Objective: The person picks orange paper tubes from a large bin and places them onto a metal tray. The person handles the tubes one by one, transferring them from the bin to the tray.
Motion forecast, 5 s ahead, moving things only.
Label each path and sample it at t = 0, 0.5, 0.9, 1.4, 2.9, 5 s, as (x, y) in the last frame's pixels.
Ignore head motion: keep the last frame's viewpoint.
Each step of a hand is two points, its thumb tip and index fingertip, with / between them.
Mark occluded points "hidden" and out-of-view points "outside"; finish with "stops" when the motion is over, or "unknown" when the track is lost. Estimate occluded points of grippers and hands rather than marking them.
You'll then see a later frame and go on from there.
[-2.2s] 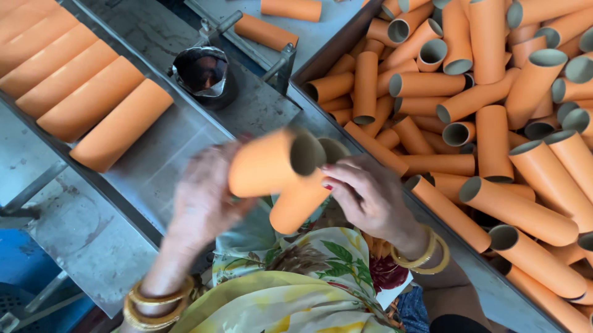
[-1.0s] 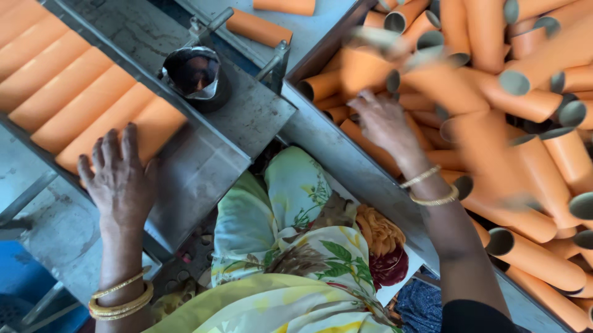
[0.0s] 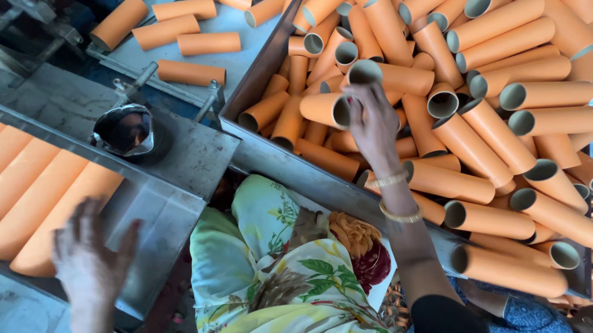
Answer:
orange paper tube: (67, 217) (50, 201) (50, 201) (50, 201) hidden hidden
orange paper tube: (324, 109) (222, 223) (83, 206) (59, 196) (59, 196) hidden
orange paper tube: (363, 79) (267, 171) (298, 172) (205, 208) (66, 208) hidden
orange paper tube: hidden hidden hidden hidden (389, 187) (423, 186)
left hand: (141, 224)/(102, 199) (220, 248)/(202, 199) (140, 223)/(94, 195) (202, 241)/(175, 190) (122, 244)/(77, 206) unknown
right hand: (353, 101)/(347, 92) (299, 198)/(296, 194) (330, 194)/(329, 188) (340, 186)/(344, 161) (381, 180)/(392, 163) (376, 193)/(395, 158)

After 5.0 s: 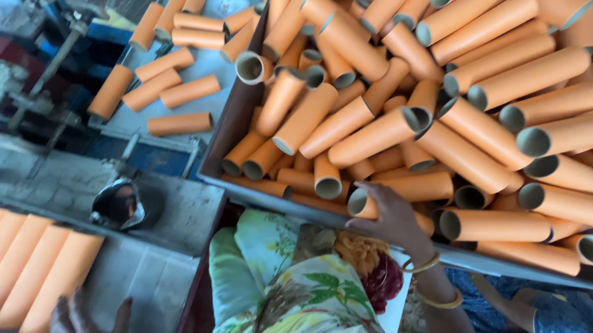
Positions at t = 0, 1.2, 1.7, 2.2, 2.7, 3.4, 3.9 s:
orange paper tube: (389, 211) (77, 298) (41, 311) outside stops
orange paper tube: hidden (282, 162) (296, 154) (65, 271) (46, 326) (30, 321) outside
orange paper tube: hidden (282, 187) (296, 185) (108, 311) (88, 329) (68, 321) outside
orange paper tube: hidden hidden hidden hidden (211, 145) (268, 115) (169, 153)
orange paper tube: hidden (274, 127) (274, 127) (274, 127) (274, 127) (273, 143) (187, 202)
right hand: (347, 224)/(360, 183) (289, 192)/(290, 168) (331, 156)/(318, 153) (159, 243)/(137, 251) (107, 266)/(86, 257) (289, 109)/(296, 94) (248, 158)/(249, 156)

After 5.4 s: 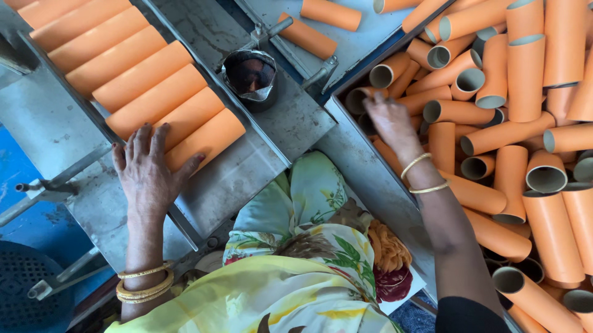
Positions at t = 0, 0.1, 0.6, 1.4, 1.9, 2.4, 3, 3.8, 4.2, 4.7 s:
orange paper tube: (181, 120) (176, 119) (168, 113) (174, 88) (174, 88) (174, 88) hidden hidden hidden hidden
orange paper tube: (203, 142) (200, 140) (195, 134) (198, 110) (198, 110) (198, 110) hidden hidden hidden hidden
orange paper tube: (365, 99) (377, 91) (408, 88) (217, 134) (196, 122) (164, 90) (164, 90) (164, 90) hidden hidden
orange paper tube: hidden (372, 117) (391, 132) (243, 157) (226, 144) (212, 101) (212, 101) (212, 101) (212, 101) hidden
orange paper tube: hidden hidden hidden hidden (427, 107) (388, 162) (222, 151) (213, 157) (256, 139) (256, 139)
orange paper tube: hidden hidden hidden hidden (464, 191) (464, 191) (451, 180) (455, 162) (314, 200) (224, 149)
orange paper tube: hidden hidden hidden hidden hidden hidden hidden hidden (499, 235) (465, 226)
left hand: (203, 158)/(163, 125) (200, 155)/(161, 124) (187, 145)/(157, 118) (236, 188)/(212, 137) (225, 172)/(205, 136) (312, 213)/(314, 164) (220, 177)/(198, 132) (256, 189)/(240, 141) (285, 223)/(293, 169) (222, 178)/(202, 141)
right hand: (380, 110)/(375, 103) (391, 106)/(390, 100) (440, 132)/(447, 125) (394, 118)/(397, 104) (450, 121)/(461, 117) (425, 199)/(427, 196) (472, 183)/(488, 179) (416, 170)/(454, 146) (379, 213)/(396, 175) (494, 229)/(521, 217)

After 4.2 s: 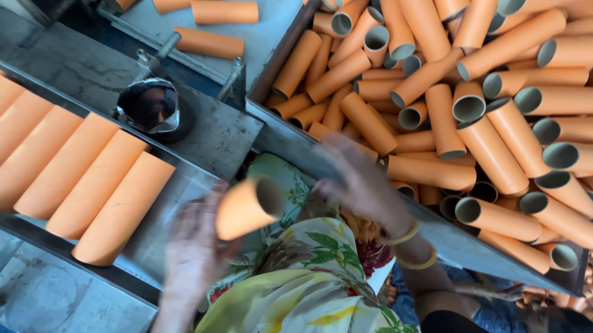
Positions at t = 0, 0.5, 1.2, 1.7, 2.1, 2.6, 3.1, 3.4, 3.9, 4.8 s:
orange paper tube: (248, 208) (146, 191) (143, 194) (119, 188) (108, 175) (108, 175) hidden hidden hidden hidden
orange paper tube: (431, 173) (415, 171) (284, 184) (158, 195) (138, 192) (90, 170) (90, 170) (90, 170) hidden hidden
orange paper tube: (369, 123) (369, 123) (369, 123) (371, 116) (376, 104) (316, 142) (119, 194) (99, 189) (119, 174) (119, 174)
orange paper tube: (343, 146) (343, 146) (343, 146) (343, 146) (352, 133) (298, 162) (155, 197) (142, 192) (142, 203) (106, 192)
orange paper tube: hidden hidden hidden hidden hidden (343, 101) (341, 110) (337, 109) (322, 183) (149, 197)
left hand: (238, 238)/(219, 185) (163, 217)/(123, 191) (290, 220)/(301, 182) (165, 220)/(127, 195) (179, 214)/(144, 185) (282, 220)/(283, 185) (172, 221)/(129, 188) (160, 216)/(114, 189) (276, 229)/(248, 184) (162, 218)/(116, 194)
right hand: (326, 193)/(326, 151) (440, 164)/(459, 144) (338, 197)/(328, 194) (391, 158)/(390, 120) (390, 131)/(402, 99) (357, 186)/(358, 143) (335, 150)/(334, 118) (336, 145)/(338, 113) (326, 214)/(326, 151) (279, 126)/(268, 118)

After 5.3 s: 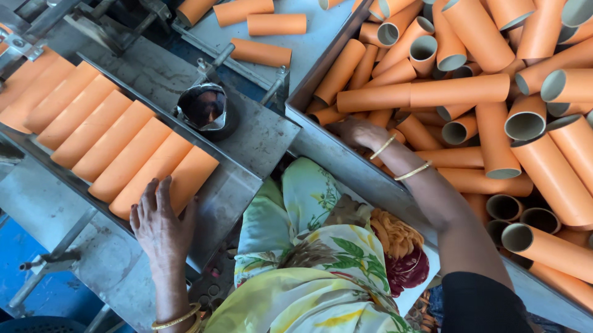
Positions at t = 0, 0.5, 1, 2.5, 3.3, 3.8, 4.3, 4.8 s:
orange paper tube: (151, 175) (147, 174) (121, 157) hidden hidden hidden hidden hidden
orange paper tube: (186, 181) (183, 180) (145, 173) (145, 173) hidden hidden hidden hidden
orange paper tube: hidden (354, 126) (371, 98) (133, 176) (142, 170) (128, 157) (128, 157) hidden
orange paper tube: hidden hidden hidden (353, 87) (178, 177) (157, 170) (149, 170) (143, 175)
orange paper tube: hidden hidden hidden hidden (406, 183) (297, 210) (180, 182) (169, 189)
left hand: (193, 199)/(165, 178) (190, 199)/(164, 178) (232, 208)/(211, 179) (263, 213)/(248, 180) (191, 199)/(157, 169) (287, 246)/(278, 189) (182, 212)/(152, 190) (209, 215)/(179, 186)
right hand: (328, 139)/(322, 129) (358, 136)/(358, 135) (395, 111)/(397, 108) (398, 109)/(410, 73) (488, 182)/(477, 164) (322, 203)/(310, 189) (355, 143)/(362, 130) (418, 120)/(410, 105)

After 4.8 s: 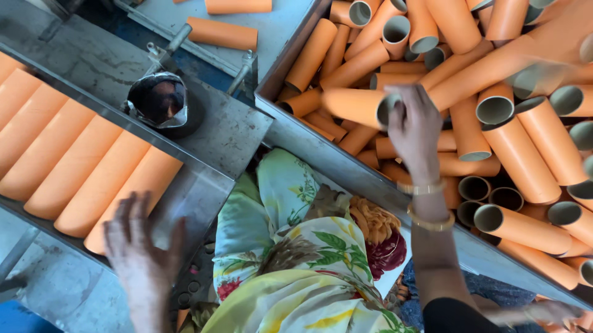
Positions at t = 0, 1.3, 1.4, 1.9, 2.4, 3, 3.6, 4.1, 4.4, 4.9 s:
orange paper tube: (133, 200) (107, 178) (107, 178) (86, 165) hidden hidden hidden hidden hidden hidden
orange paper tube: (359, 107) (150, 185) (152, 184) (115, 183) (102, 176) (99, 180) (76, 168) hidden hidden hidden
orange paper tube: hidden (388, 82) (382, 98) (309, 192) (143, 181) (146, 183) (107, 186) (102, 181) (103, 179) (73, 171)
orange paper tube: hidden hidden hidden hidden (474, 124) (475, 149) (280, 208) (144, 189) (150, 183) (101, 195)
orange paper tube: hidden hidden hidden hidden hidden hidden (488, 104) (488, 104) (487, 105) (446, 89)
orange paper tube: hidden hidden hidden hidden hidden hidden (513, 174) (513, 174) (513, 174) (459, 113)
left hand: (185, 220)/(147, 192) (156, 207)/(123, 193) (161, 206)/(128, 191) (283, 229)/(267, 181) (158, 209)/(113, 184) (162, 206)/(124, 183) (275, 232)/(250, 183) (157, 215)/(114, 188) (158, 209)/(122, 188) (147, 209)/(101, 188)
right hand: (398, 106)/(390, 90) (386, 96)/(391, 84) (375, 112)/(382, 104) (330, 220)/(343, 211) (433, 91)/(458, 63) (433, 108)/(437, 94) (307, 222)/(308, 202) (431, 132)/(436, 117) (426, 135)/(433, 106) (442, 110)/(445, 100)

